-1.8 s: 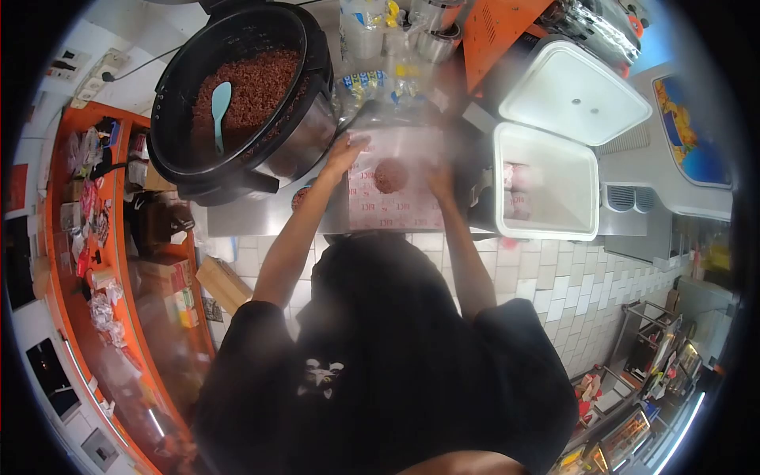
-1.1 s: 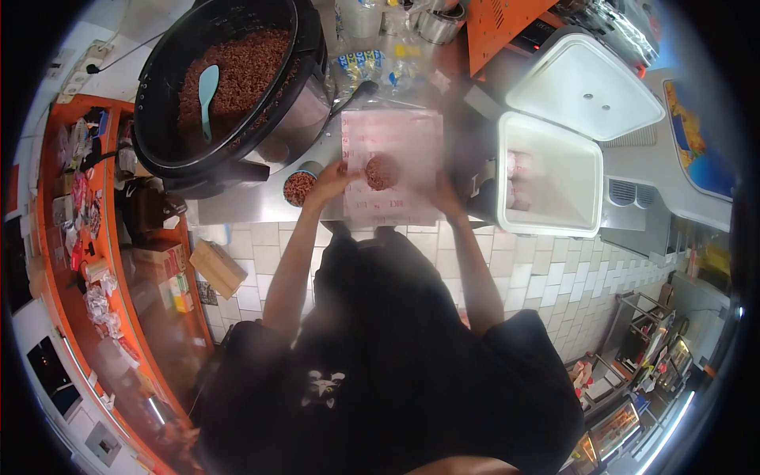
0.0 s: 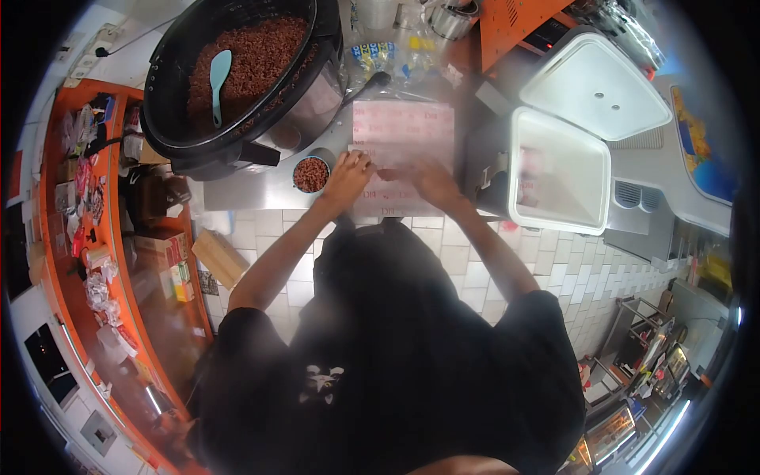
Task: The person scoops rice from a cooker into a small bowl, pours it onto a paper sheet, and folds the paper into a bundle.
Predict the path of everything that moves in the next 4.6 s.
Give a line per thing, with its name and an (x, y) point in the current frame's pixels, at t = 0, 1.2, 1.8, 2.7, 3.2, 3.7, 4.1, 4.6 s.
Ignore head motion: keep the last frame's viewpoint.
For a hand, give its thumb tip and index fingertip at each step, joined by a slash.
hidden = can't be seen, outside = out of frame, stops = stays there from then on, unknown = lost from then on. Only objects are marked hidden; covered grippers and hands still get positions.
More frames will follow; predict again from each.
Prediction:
pink printed paper rice wrapper: (392, 176) (396, 165) (397, 174) (396, 169) (387, 154) (413, 167) (502, 139) (562, 175)
left hand: (372, 176)/(372, 167) (374, 158)/(373, 144) (369, 182)/(375, 167) (377, 168)/(382, 155) (382, 156)/(378, 141) (439, 206)/(435, 139) (500, 151)/(486, 113) (534, 180)/(526, 140)
right hand: (416, 179)/(401, 167) (416, 155)/(416, 151) (421, 175)/(417, 165) (413, 165)/(412, 155) (406, 161)/(415, 150) (430, 138)/(411, 120) (527, 161)/(542, 127) (560, 161)/(559, 154)

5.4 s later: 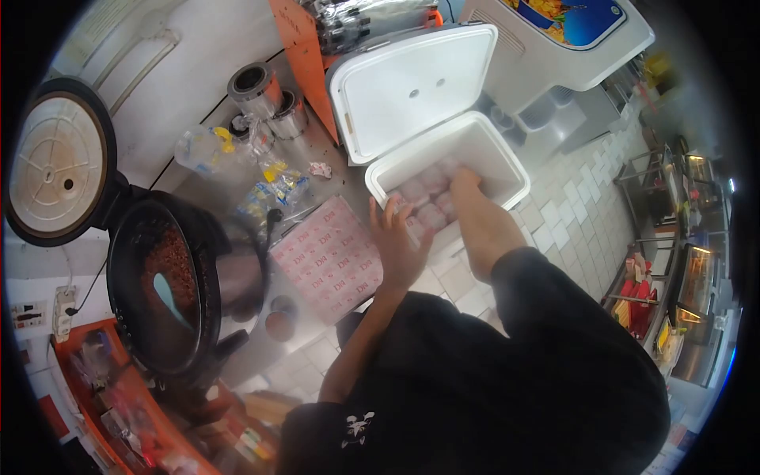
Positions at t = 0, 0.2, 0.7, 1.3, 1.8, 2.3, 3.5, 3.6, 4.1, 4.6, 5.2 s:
teal rice paddle: (167, 297) (167, 297) (167, 297) (167, 297) (167, 297) (168, 293) (227, 387) (238, 401) (211, 401) (144, 298) (168, 286)
small blue bowl: (280, 323) (280, 323) (275, 322) (340, 267) (322, 268) (337, 260) (192, 302) (191, 306) (193, 317) (119, 301) (147, 297)
left hand: (431, 228)/(411, 205) (433, 228)/(410, 204) (298, 327)/(282, 305) (329, 306)/(303, 275) (338, 310)/(312, 289) (184, 310)/(182, 308) (227, 415)/(230, 394) (241, 418)/(240, 404) (210, 425)/(208, 418) (130, 353)/(124, 343) (141, 342)/(144, 335)
right hand: (448, 166)/(457, 166) (444, 167)/(453, 166) (317, 303)/(313, 301) (349, 247)/(331, 249) (321, 280)/(314, 247) (334, 266)/(341, 233) (200, 309)/(185, 306) (205, 316)/(189, 310) (178, 323)/(192, 319) (109, 282)/(111, 301) (140, 278)/(141, 299)

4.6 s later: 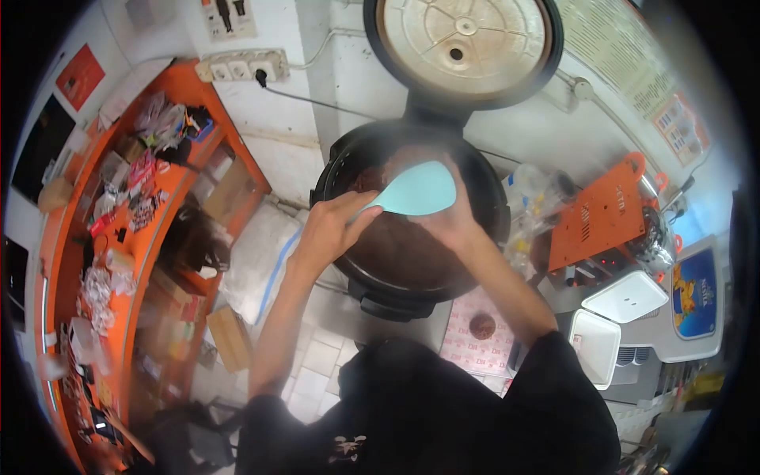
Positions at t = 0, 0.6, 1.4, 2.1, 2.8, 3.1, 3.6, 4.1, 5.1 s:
teal rice paddle: (406, 195) (423, 216) (435, 196) (394, 166) (393, 248) stops
small blue bowl: (418, 172) (430, 206) (450, 214) (462, 208) (457, 353) (426, 322) stops
left hand: (377, 210)/(376, 194) (404, 223)/(397, 220) (422, 210)/(415, 205) (392, 192)/(377, 191) (456, 376)/(463, 326) (428, 336)/(427, 307) (484, 304)/(488, 284) (471, 308)/(458, 303) (468, 306)/(475, 297)
right hand: (444, 158)/(409, 160) (451, 192)/(426, 199) (478, 195)/(442, 196) (497, 203)/(459, 193) (488, 335)/(469, 332) (497, 297)/(501, 291) (504, 310)/(510, 303) (500, 315)/(509, 311) (503, 311)/(502, 304)

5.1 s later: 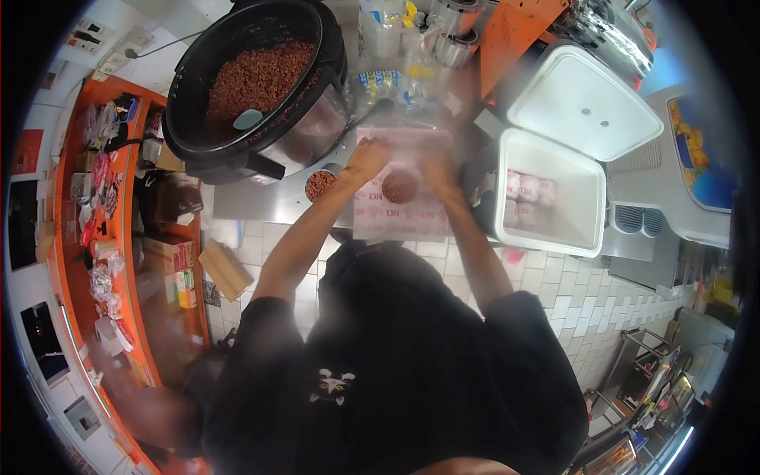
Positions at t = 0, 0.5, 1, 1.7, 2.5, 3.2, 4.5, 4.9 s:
pink printed paper rice wrapper: (400, 185) (400, 209) (403, 203) (399, 187) (400, 190) (386, 195) (459, 168) (558, 211)
left hand: (383, 157)/(388, 145) (386, 230)/(393, 218) (389, 192)/(390, 186) (382, 178)/(381, 167) (376, 191)/(379, 187) (374, 190)/(380, 179) (404, 152)/(432, 150) (445, 185)/(449, 179)
right hand: (428, 153)/(424, 146) (419, 207)/(407, 189) (407, 206)/(403, 189) (423, 172)/(425, 170) (424, 198)/(419, 188) (397, 206)/(398, 187) (462, 189)/(474, 164) (545, 217)/(549, 197)

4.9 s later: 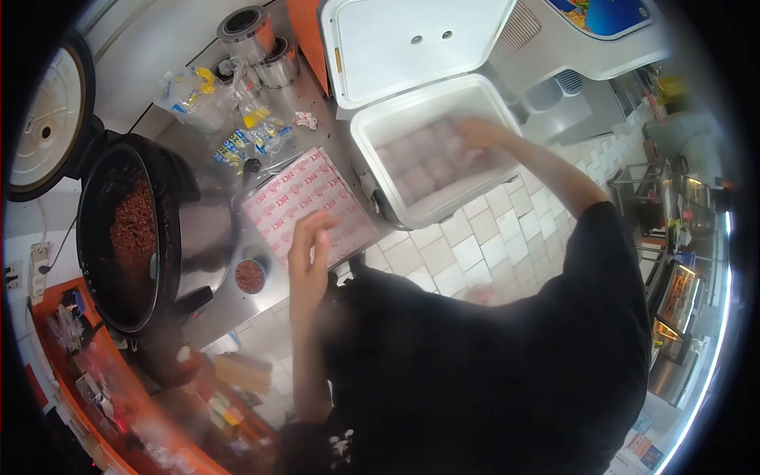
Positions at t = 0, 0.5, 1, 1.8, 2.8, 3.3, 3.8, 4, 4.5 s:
small blue bowl: (251, 274) (251, 274) (251, 274) (251, 274) (254, 274) (293, 253) (299, 224) (299, 225) (338, 204)
pink printed paper rice wrapper: (467, 142) (464, 156) (462, 155) (462, 158) hidden hidden hidden hidden hidden
left hand: (318, 230)/(324, 213) (339, 246)/(338, 238) (347, 240)/(347, 231) (337, 240)/(336, 232) (271, 285)/(247, 258) (298, 274)/(254, 230) (307, 267)/(271, 236) (306, 267)/(270, 236) (137, 265)/(138, 257)
right hand: (456, 159)/(448, 135) (462, 163)/(454, 146) (457, 162)/(456, 149) (458, 163)/(450, 163) (400, 234)/(396, 238) (301, 225)/(276, 245) (295, 238)/(288, 210) (297, 238)/(288, 211) (357, 196)/(334, 190)

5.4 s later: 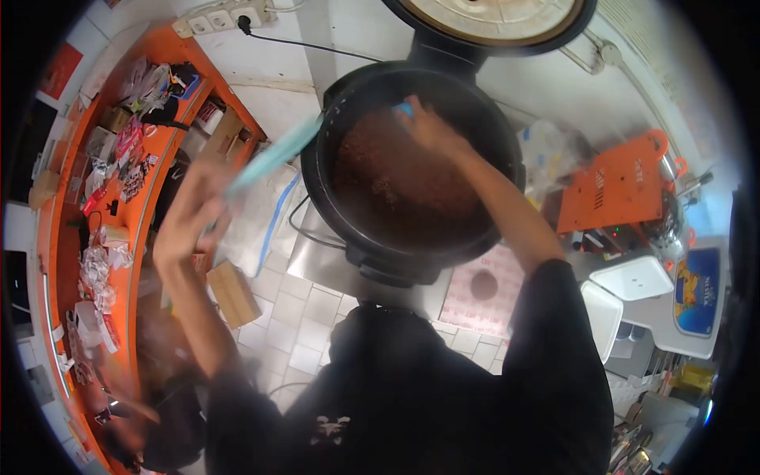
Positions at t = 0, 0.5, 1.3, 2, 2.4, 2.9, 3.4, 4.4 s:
teal rice paddle: (267, 160) (241, 310) (321, 205) (413, 134) (409, 132) (396, 140) (400, 182) (400, 182)
small blue bowl: (405, 113) (364, 177) (399, 169) (438, 148) (435, 137) (501, 212) (457, 310) (414, 279)
left hand: (221, 199)/(227, 177) (218, 326)/(225, 302) (286, 247)/(287, 231) (382, 170)/(387, 147) (378, 159)/(374, 142) (395, 161)/(377, 128) (461, 328)/(496, 294) (454, 249)/(463, 238)
right hand: (398, 110)/(409, 101) (359, 186)/(354, 164) (405, 136)/(379, 169) (467, 120)/(425, 122) (473, 128)/(435, 110) (548, 216)/(509, 184) (503, 293)/(472, 291) (500, 278)/(511, 266)

